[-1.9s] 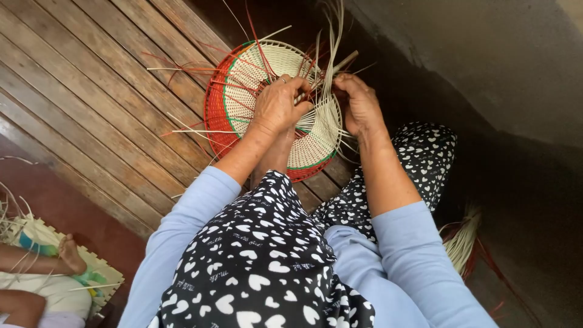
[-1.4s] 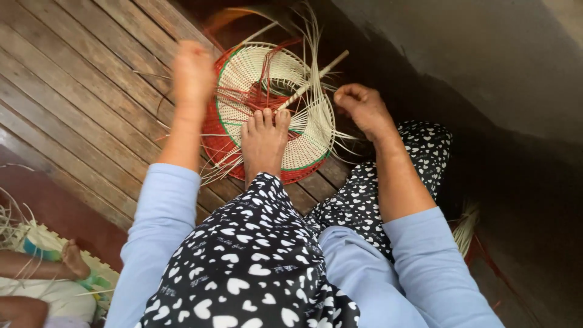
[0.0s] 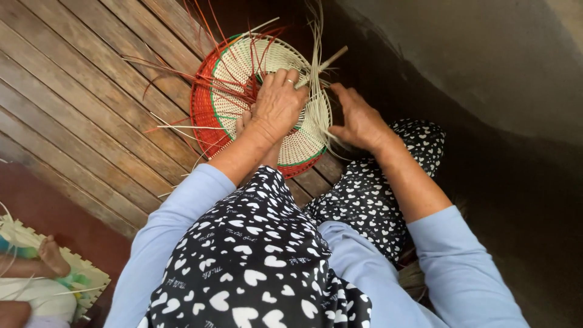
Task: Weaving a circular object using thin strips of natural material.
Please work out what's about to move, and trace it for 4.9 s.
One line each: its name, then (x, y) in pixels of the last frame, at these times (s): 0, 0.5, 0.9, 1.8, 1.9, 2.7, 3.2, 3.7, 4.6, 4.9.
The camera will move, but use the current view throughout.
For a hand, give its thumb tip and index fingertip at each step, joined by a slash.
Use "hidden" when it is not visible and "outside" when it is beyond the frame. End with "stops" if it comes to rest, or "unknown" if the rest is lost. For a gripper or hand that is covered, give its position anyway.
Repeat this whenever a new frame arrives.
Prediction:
bunch of long cream weaving strips: (319, 114) (362, 66) (360, 81) (357, 64) (351, 67) (351, 70) (341, 60) (343, 60) (335, 57) (328, 54)
right hand: (330, 132)/(333, 85) (344, 65)/(342, 59) (321, 102)/(322, 98) (312, 110)/(315, 102) (310, 108)/(314, 101) (315, 103)/(316, 97) (311, 98)/(316, 95) (316, 108)/(322, 107) (315, 104)/(319, 99) (314, 85)/(321, 86)

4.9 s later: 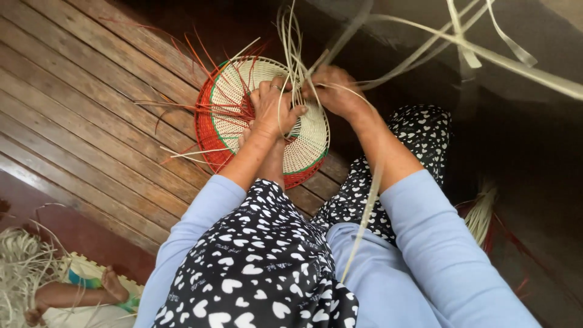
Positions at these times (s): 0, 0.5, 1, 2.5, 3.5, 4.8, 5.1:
left hand: (305, 110)/(300, 101) (306, 98)/(297, 101) (306, 100)/(298, 93) (308, 99)/(297, 97) (307, 99)/(297, 97) (302, 100)/(296, 93) (299, 104)/(295, 94)
right hand: (301, 92)/(309, 91) (311, 108)/(313, 104) (307, 97)/(309, 96) (314, 102)/(317, 100) (317, 103)/(318, 98) (317, 102)/(317, 100) (305, 81)/(302, 77)

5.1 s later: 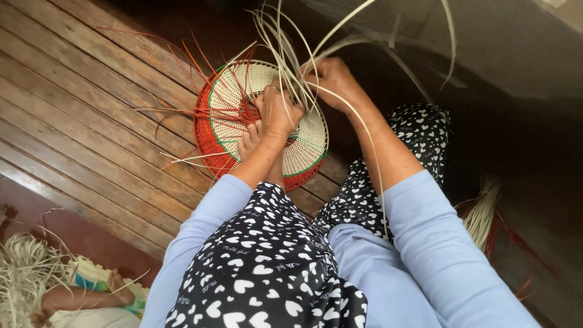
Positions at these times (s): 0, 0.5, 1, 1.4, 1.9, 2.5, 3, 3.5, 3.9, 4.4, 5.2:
bunch of long cream weaving strips: (299, 66) (299, 67) (292, 70) (292, 46) (302, 90) (304, 105) (307, 105) (307, 104) (306, 103) (304, 102) (309, 97)
left hand: (299, 105)/(294, 95) (304, 101)/(298, 97) (297, 76)/(299, 65) (265, 41)/(271, 29) (280, 35)/(227, 18) (338, 166)/(347, 141) (341, 157)/(347, 144) (338, 163)/(345, 147) (338, 161)/(345, 147) (338, 161)/(344, 147) (299, 93)/(309, 74)
right hand: (304, 82)/(300, 78) (310, 84)/(311, 85) (306, 126)/(298, 95) (295, 95)/(294, 88) (334, 108)/(355, 82) (410, 66)/(410, 53) (364, 84)/(375, 79) (320, 84)/(304, 83) (315, 101)/(311, 99) (299, 82)/(308, 78) (333, 72)/(331, 77)

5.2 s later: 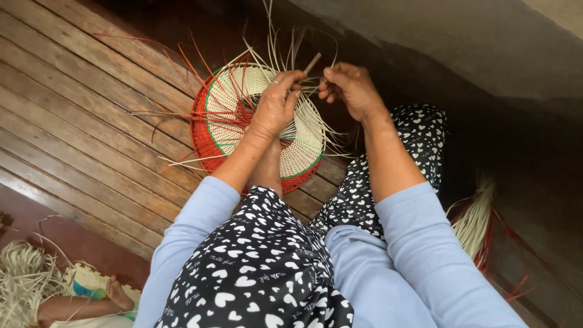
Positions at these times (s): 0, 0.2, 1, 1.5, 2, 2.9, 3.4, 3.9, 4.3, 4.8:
bunch of long cream weaving strips: (305, 98) (308, 96) (307, 101) (308, 102) (307, 103) (309, 101) (313, 108) (310, 101) stops
left hand: (295, 95)/(304, 76) (309, 104)/(306, 96) (300, 88)/(303, 79) (300, 92)/(310, 93) (307, 91)/(295, 86) (308, 98)/(299, 101) (328, 89)/(327, 89) (307, 89)/(311, 88) (309, 83)/(303, 78) (309, 98)/(298, 100)
right hand: (328, 72)/(326, 78) (316, 80)/(319, 86) (316, 92)/(314, 93) (311, 102)/(313, 102) (314, 100)/(311, 94) (312, 94)/(307, 92) (319, 95)/(318, 98) (308, 101)/(308, 104) (313, 96)/(310, 95) (310, 95)/(306, 91)

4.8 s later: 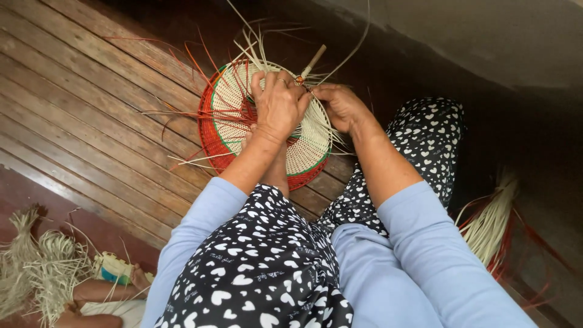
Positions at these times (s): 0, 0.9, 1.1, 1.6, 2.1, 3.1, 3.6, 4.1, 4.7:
bunch of long cream weaving strips: (312, 96) (309, 98) (315, 108) (311, 100) stops
left hand: (312, 94)/(301, 96) (307, 83)/(303, 87) (336, 84)/(333, 84) (305, 83)/(308, 82) (306, 87)/(307, 85) (306, 82)/(303, 82) (316, 94)/(303, 94) (309, 97)/(303, 99) (304, 92)/(301, 92)
right hand: (314, 91)/(310, 88) (317, 96)/(312, 94) (320, 93)/(322, 96) (316, 89)/(315, 94) (320, 89)/(315, 90) (318, 92)/(314, 90) (316, 90)/(312, 89) (314, 93)/(312, 91) (314, 98)/(310, 94)

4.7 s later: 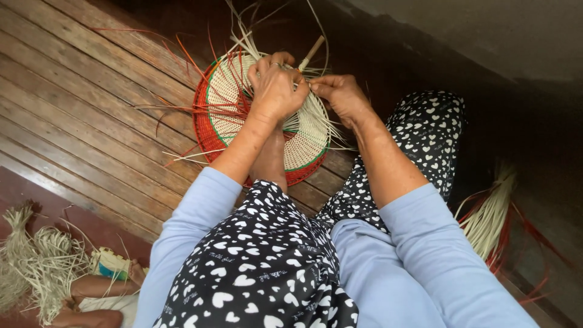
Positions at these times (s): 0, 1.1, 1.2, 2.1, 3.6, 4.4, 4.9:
bunch of long cream weaving strips: (312, 96) (313, 100) (312, 95) (311, 95) (313, 95) (312, 95) (302, 86)
left hand: (304, 84)/(301, 84) (332, 48)/(346, 24) (313, 58)/(318, 41) (301, 79)/(306, 72) (310, 89)/(301, 87) (309, 89)/(302, 87) (250, 59)/(252, 54)

